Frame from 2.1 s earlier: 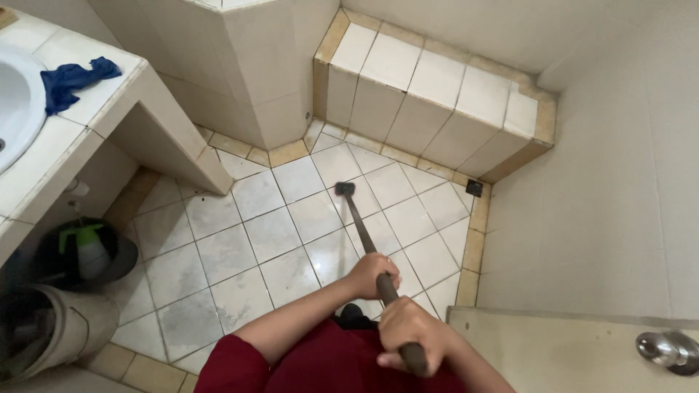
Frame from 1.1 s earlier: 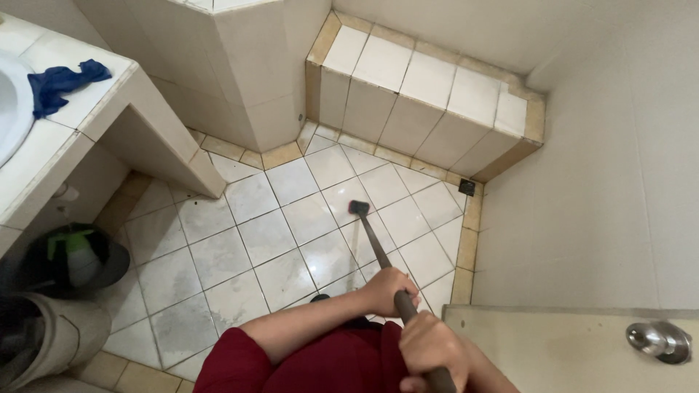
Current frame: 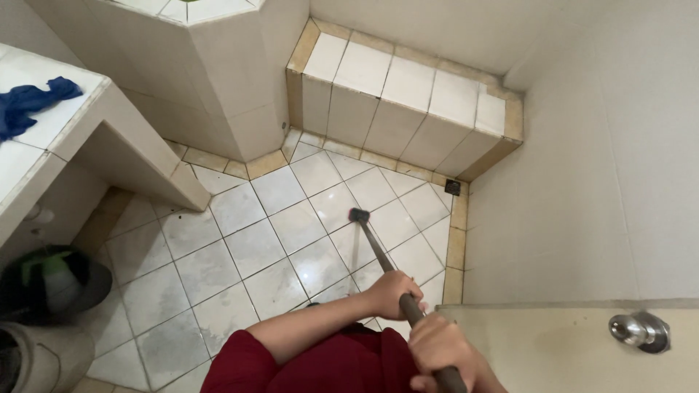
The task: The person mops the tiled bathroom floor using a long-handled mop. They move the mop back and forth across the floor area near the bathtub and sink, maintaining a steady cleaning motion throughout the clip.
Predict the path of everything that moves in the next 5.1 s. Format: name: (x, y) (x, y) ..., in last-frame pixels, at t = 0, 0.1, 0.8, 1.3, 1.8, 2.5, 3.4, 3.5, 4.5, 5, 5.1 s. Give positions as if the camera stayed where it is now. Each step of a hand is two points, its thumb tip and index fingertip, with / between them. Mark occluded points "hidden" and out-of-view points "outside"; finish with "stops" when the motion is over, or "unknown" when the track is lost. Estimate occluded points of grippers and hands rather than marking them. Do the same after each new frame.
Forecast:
long-handled mop with dark scrub head: (388, 266) (386, 257) (380, 279) (360, 257) (360, 251) (352, 276) (344, 278) (345, 289) (327, 265) (338, 288) (333, 280)
left hand: (424, 305)/(403, 304) (420, 293)/(401, 297) (421, 319)/(409, 323) (396, 287)/(381, 294) (392, 283)/(388, 289) (400, 304)/(378, 311) (386, 310)/(378, 315) (402, 318)/(373, 323) (367, 288)/(353, 298) (395, 321)/(370, 328) (387, 310)/(363, 316)
right hand: (407, 379)/(435, 377) (398, 359)/(422, 360) (445, 378)/(448, 384) (381, 359)/(410, 360) (385, 349)/(414, 344) (417, 392)/(434, 383) outside/(425, 382) outside/(446, 391) (367, 378)/(398, 358) (406, 361)/(425, 371) outside/(417, 384)

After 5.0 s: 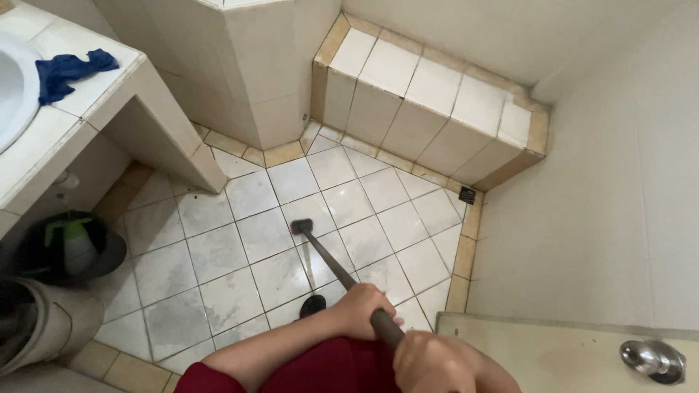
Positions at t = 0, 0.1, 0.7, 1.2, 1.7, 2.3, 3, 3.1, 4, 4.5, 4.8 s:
long-handled mop with dark scrub head: (348, 282) (345, 273) (336, 249) (361, 282) (357, 261) (349, 248) (371, 279) (372, 280) (386, 276) (389, 262) (387, 249)
left hand: (401, 321)/(376, 325) (395, 309)/(370, 313) (368, 282)/(351, 283) (409, 328)/(379, 322) (395, 299)/(370, 295) (379, 283)/(358, 281) (410, 323)/(383, 317) (411, 323)/(385, 319) (423, 322)/(404, 322) (414, 301)/(396, 300) (400, 283)/(387, 278)
right hand: (410, 362)/(429, 374) outside/(422, 384) (356, 356)/(390, 346) outside/(442, 386) (387, 383)/(418, 368) (360, 353)/(391, 348) outside outside (428, 383)/(442, 385) (395, 374)/(422, 373) (375, 342)/(402, 346)

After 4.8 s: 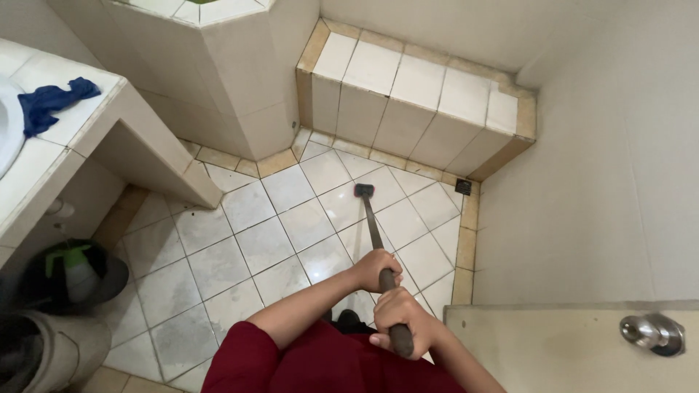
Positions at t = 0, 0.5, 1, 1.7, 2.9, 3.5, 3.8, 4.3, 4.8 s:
long-handled mop with dark scrub head: (378, 245) (397, 280) (399, 256) (419, 278) (434, 272) (425, 243) (422, 257) (398, 236) (406, 256)
left hand: (396, 278)/(382, 274) (432, 325)/(407, 319) (416, 295)/(399, 290) (448, 332)/(424, 324) (448, 324)/(438, 325) (428, 282)/(419, 278) (432, 301)/(422, 302) (409, 271)/(395, 274) (426, 300)/(407, 301)
right hand: (369, 337)/(397, 339) outside (386, 350)/(410, 355) outside (438, 371)/(462, 383) (391, 301)/(405, 318) (415, 343)/(437, 355) (380, 308)/(399, 324) (402, 352)/(427, 363)

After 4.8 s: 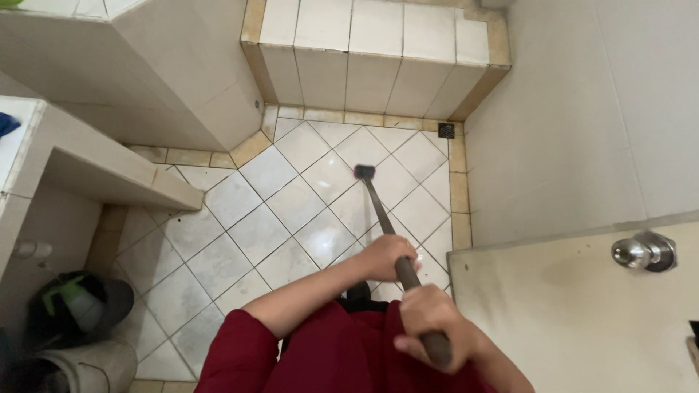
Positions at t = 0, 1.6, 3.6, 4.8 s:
long-handled mop with dark scrub head: (388, 229) (347, 237) (389, 260) (380, 239)
left hand: (420, 265)/(402, 270) (391, 261)/(381, 273) (426, 299)/(429, 307) (425, 280)/(401, 276)
right hand: (393, 341)/(422, 343) (382, 353)/(414, 342) (459, 376)/(487, 364) (410, 377)/(441, 364)

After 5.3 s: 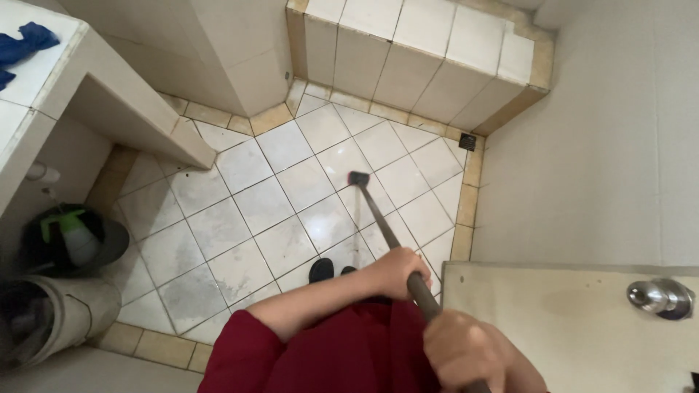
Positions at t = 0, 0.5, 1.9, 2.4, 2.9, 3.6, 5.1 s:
long-handled mop with dark scrub head: (393, 243) (362, 234) (339, 232) (341, 255) (313, 221) (332, 221) (345, 215)
left hand: (429, 284)/(414, 288) (403, 265)/(393, 276) (375, 262)/(380, 266) (391, 278)/(382, 291) (353, 238)/(340, 252) (366, 249)/(368, 255) (382, 241)/(375, 246)
right hand: outside/(461, 378) (423, 379)/(443, 359) (381, 351)/(412, 344) outside/(441, 382) (348, 325)/(378, 320) (367, 325)/(395, 325) (369, 314)/(397, 319)

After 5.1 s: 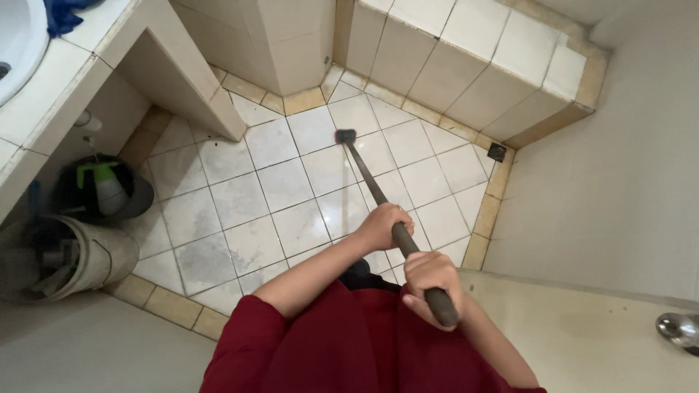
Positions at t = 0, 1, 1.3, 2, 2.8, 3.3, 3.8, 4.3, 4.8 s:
long-handled mop with dark scrub head: (380, 199) (342, 194) (350, 225) (321, 194) (322, 217) (310, 202) (358, 233) (343, 193) (381, 228)
left hand: (409, 232)/(401, 236) (378, 220)/(372, 226) (390, 257)/(396, 259) (355, 216)/(358, 223) (373, 236)/(365, 248) (350, 220)/(345, 231) (407, 261)/(393, 270) (372, 224)/(369, 231) (424, 265)/(405, 271)
right hand: (400, 295)/(426, 305) (371, 285)/(398, 291) (413, 341)/(443, 334) (356, 281)/(378, 282) (375, 321)/(405, 316) (344, 299)/(372, 298) (444, 361)/(459, 354) (373, 281)/(395, 289) (463, 362)/(466, 354)

